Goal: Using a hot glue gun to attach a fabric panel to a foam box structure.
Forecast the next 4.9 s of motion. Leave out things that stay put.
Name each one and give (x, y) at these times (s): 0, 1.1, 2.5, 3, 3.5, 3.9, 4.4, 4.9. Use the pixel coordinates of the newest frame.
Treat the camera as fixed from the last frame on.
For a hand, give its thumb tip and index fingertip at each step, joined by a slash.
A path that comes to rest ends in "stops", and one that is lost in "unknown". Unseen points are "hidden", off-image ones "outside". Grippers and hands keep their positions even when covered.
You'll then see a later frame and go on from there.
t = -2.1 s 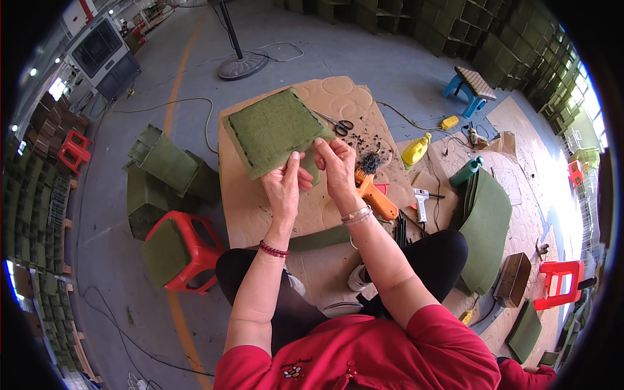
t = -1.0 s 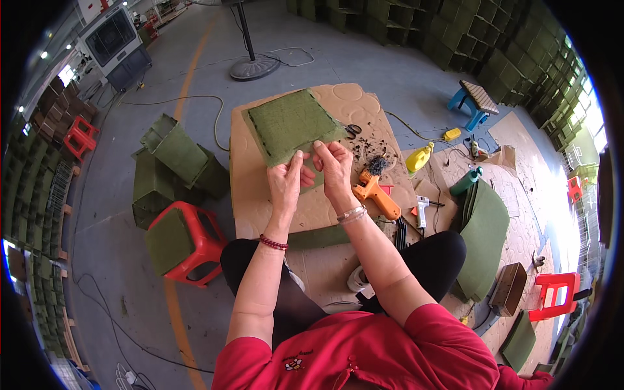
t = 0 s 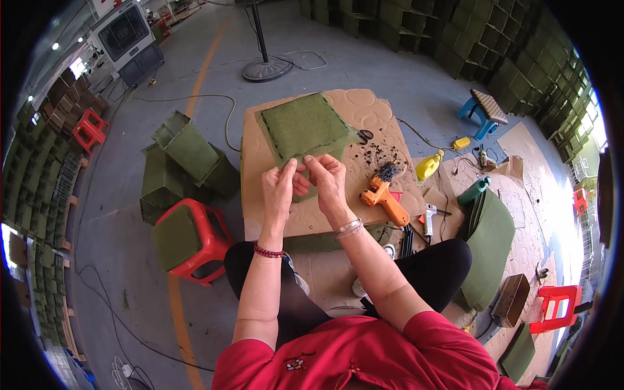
orange hot glue gun: (384, 194) (384, 194) (382, 188) (367, 193) (323, 207) (333, 199) (350, 190) (396, 187)
left hand: (293, 160)/(304, 169) (287, 165)/(295, 179) stops
right hand: (307, 156)/(309, 166) (352, 139)/(351, 150) (386, 200)/(391, 180) (366, 210)/(378, 187) (336, 221)/(337, 199) (344, 213)/(347, 197) (356, 206)/(362, 189) (387, 202)/(405, 179)

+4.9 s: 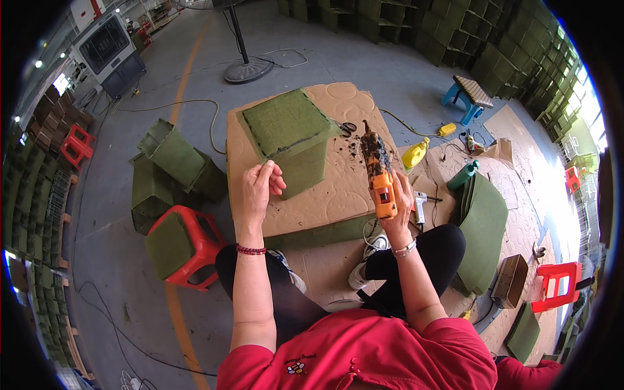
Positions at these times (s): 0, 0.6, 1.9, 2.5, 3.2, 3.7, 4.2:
green fabric-covered foam box: (290, 137) hidden hidden (284, 137) (282, 142) (282, 138) (276, 137)
orange hot glue gun: (380, 175) (401, 178) (343, 186) (363, 175) (335, 196) (391, 176) (359, 173)
right hand: (374, 191)/(389, 168) (417, 178)/(394, 172) (356, 180)/(339, 196) (376, 169)/(360, 178) (334, 203)/(329, 201) (393, 181)/(386, 179) (370, 172)/(358, 178)

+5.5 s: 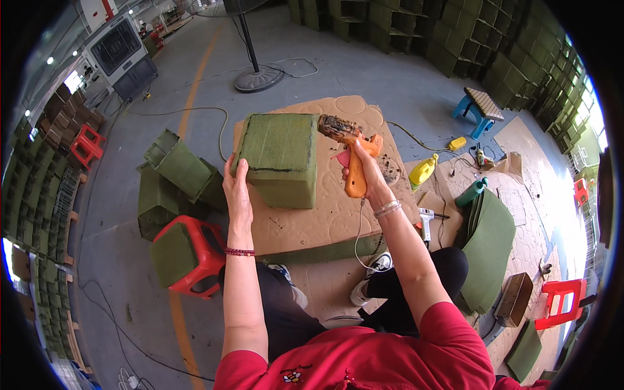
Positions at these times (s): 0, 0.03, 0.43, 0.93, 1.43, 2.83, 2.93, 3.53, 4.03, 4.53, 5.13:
green fabric-covered foam box: (279, 157) (280, 157) (289, 156) (293, 162) (290, 169) (286, 169) (284, 171) (288, 169) (296, 164) (302, 175) (300, 176)
orange hot glue gun: (354, 149) (355, 152) (370, 182) (383, 196) (386, 189) (376, 209) stops
left hand: (242, 160)/(238, 154) (242, 160)/(239, 154) (239, 165)/(254, 160) (248, 172)/(258, 167) (240, 171)/(228, 143) unknown
right hand: (360, 143)/(352, 151) (360, 143)/(353, 151) (381, 181)/(368, 186) (387, 198)/(378, 199) (381, 199)/(397, 193) (287, 203)/(297, 149) (304, 174)/(326, 122) (346, 152)/(343, 136) (314, 121)/(316, 117) (342, 132)/(331, 134) unknown

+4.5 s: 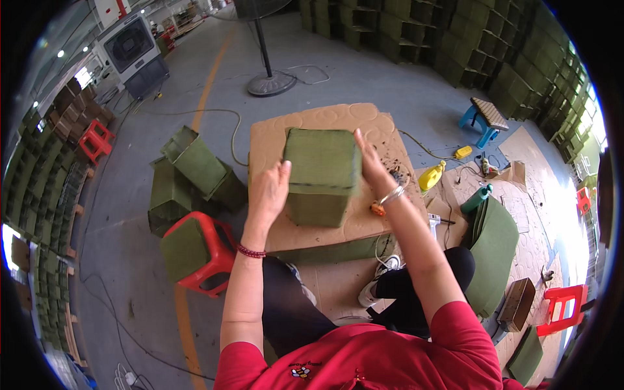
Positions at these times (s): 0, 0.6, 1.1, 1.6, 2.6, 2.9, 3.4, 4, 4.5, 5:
green fabric-covered foam box: (320, 174) (319, 174) (317, 174) (320, 171) (318, 175) (317, 175) (314, 174) (317, 175) (327, 178) (337, 182)

